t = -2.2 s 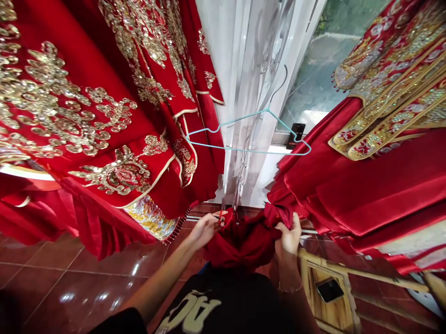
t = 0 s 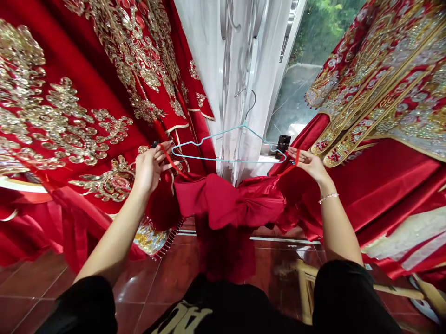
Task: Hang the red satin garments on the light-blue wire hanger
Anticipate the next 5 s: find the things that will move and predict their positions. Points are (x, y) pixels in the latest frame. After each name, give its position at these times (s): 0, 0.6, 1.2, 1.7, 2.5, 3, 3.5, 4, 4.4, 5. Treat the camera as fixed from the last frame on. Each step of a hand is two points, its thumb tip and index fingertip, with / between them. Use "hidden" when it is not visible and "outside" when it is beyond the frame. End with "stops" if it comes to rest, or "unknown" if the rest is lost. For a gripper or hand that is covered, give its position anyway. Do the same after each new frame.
red satin dress: (226, 215) (228, 222) (221, 220) (235, 222) (229, 225) (232, 228) (233, 225) (232, 228) (232, 221) (234, 223)
light-blue wire hanger: (238, 144) (251, 147) (245, 145) (239, 149) stops
left hand: (161, 144)/(172, 146) (195, 121)/(200, 137) (200, 126)/(197, 133) (212, 211)/(208, 214) (194, 196)/(198, 201) (202, 212)/(205, 206) (196, 230)/(189, 229) (202, 217)/(189, 222) (200, 222)/(190, 226) (185, 192)/(187, 188)
right hand: (291, 162)/(289, 149) (282, 162)/(284, 163) (279, 164)/(271, 160) (270, 189)/(269, 188) (279, 200)/(271, 197) (284, 204)/(283, 198) (281, 188)/(307, 169) (283, 160)/(307, 137) (283, 154)/(310, 130) (281, 161)/(276, 136)

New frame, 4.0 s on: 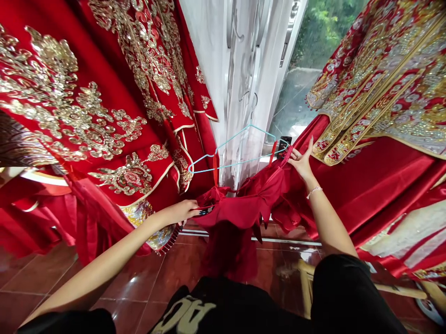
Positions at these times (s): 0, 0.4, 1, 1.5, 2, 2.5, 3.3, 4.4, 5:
red satin dress: (235, 223) (235, 216) (237, 216) (231, 208) (231, 206) (230, 208) (230, 214) (228, 211) (229, 206)
left hand: (207, 211)/(194, 217) (205, 215)/(195, 220) (190, 187)/(192, 183) (172, 152)/(176, 152) (188, 136)/(192, 136) (204, 138)/(206, 138) (199, 149)/(199, 147) (184, 169)/(198, 162) (185, 168)/(179, 172)
right hand: (284, 158)/(307, 137) (283, 152)/(310, 130) (282, 158)/(277, 135) (279, 152)/(277, 154) (281, 153)/(280, 154) (280, 154)/(278, 155) (280, 158)/(278, 157) (280, 159)/(277, 153) (290, 172)/(284, 169)

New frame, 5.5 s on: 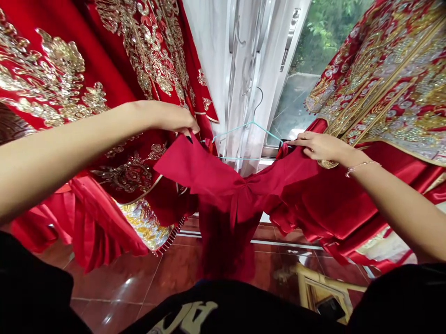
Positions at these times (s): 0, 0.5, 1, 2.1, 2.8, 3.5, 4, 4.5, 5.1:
red satin dress: (233, 204) (235, 201) (233, 199) (229, 213) (238, 215) (225, 213) (224, 213) (238, 204) (234, 210)
light-blue wire hanger: (249, 142) (253, 141) (251, 141) (244, 159) (257, 153) (235, 169) (243, 160) (252, 137) (240, 151)
right hand: (303, 147)/(287, 145) (289, 146)/(290, 149) (273, 139)/(283, 142) (263, 149)/(255, 148) (293, 152)/(298, 161) (268, 167)/(271, 174) (280, 158)/(283, 167) (290, 136)/(294, 147) (275, 150)/(275, 156)

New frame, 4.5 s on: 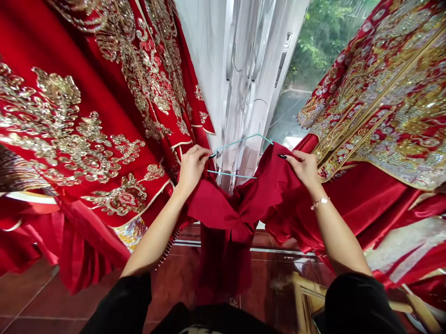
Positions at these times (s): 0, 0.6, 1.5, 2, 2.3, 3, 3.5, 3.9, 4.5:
red satin dress: (233, 223) (229, 227) (221, 224) (222, 218) (224, 216) (224, 212) (223, 218) stops
light-blue wire hanger: (247, 156) (236, 168) (239, 166) (240, 165) (241, 163) (239, 162) stops
left hand: (207, 156)/(213, 155) (200, 174)/(205, 166) (182, 173)/(184, 164) (226, 169)/(235, 152) (193, 165)/(194, 166) (213, 165)/(220, 144) (251, 177)/(258, 166) (253, 173)/(263, 164) (244, 177)/(252, 173)
right hand: (283, 156)/(287, 165) (270, 168)/(269, 172) (263, 176)/(266, 157) (264, 179)/(263, 161) (255, 181)/(265, 160) (269, 179)/(267, 166) (269, 173)/(269, 176) (265, 169)/(268, 169) (258, 171)/(265, 164)

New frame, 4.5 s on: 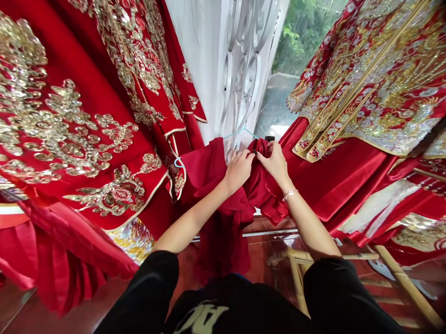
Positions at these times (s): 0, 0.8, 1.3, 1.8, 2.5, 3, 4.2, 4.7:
red satin dress: (230, 206) (230, 200) (231, 201) (233, 211) (246, 230) (245, 227) (235, 253) (233, 249)
light-blue wire hanger: (237, 145) (238, 146) (240, 147) (242, 153) (264, 155) (261, 150) (235, 149) (235, 149)
left hand: (246, 161)/(253, 157) (215, 162)/(221, 138) (208, 160)/(209, 137) (208, 154)/(206, 137) (213, 166)/(212, 157) (211, 170)/(212, 166) (185, 260)/(188, 264) (201, 265)/(206, 258)
right hand: (258, 154)/(264, 147) (261, 148)/(259, 140) (285, 150)/(290, 153) unknown

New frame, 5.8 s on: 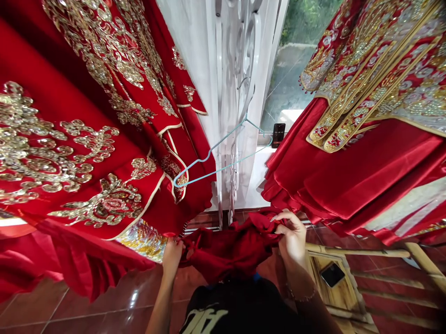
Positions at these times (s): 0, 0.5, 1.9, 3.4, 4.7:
red satin dress: (233, 250) (220, 247) (249, 240) (229, 227) (234, 223)
light-blue wire hanger: (236, 146) (236, 146) (236, 146) (245, 147) (240, 144)
left hand: (181, 240)/(179, 237) (255, 238)/(254, 234) (190, 235)/(190, 214) (209, 126)/(211, 141) (179, 193)/(181, 193)
right hand: (278, 229)/(276, 220) (258, 235)/(259, 219) (312, 199)/(310, 194) (288, 152)/(286, 156) (292, 183)/(292, 169)

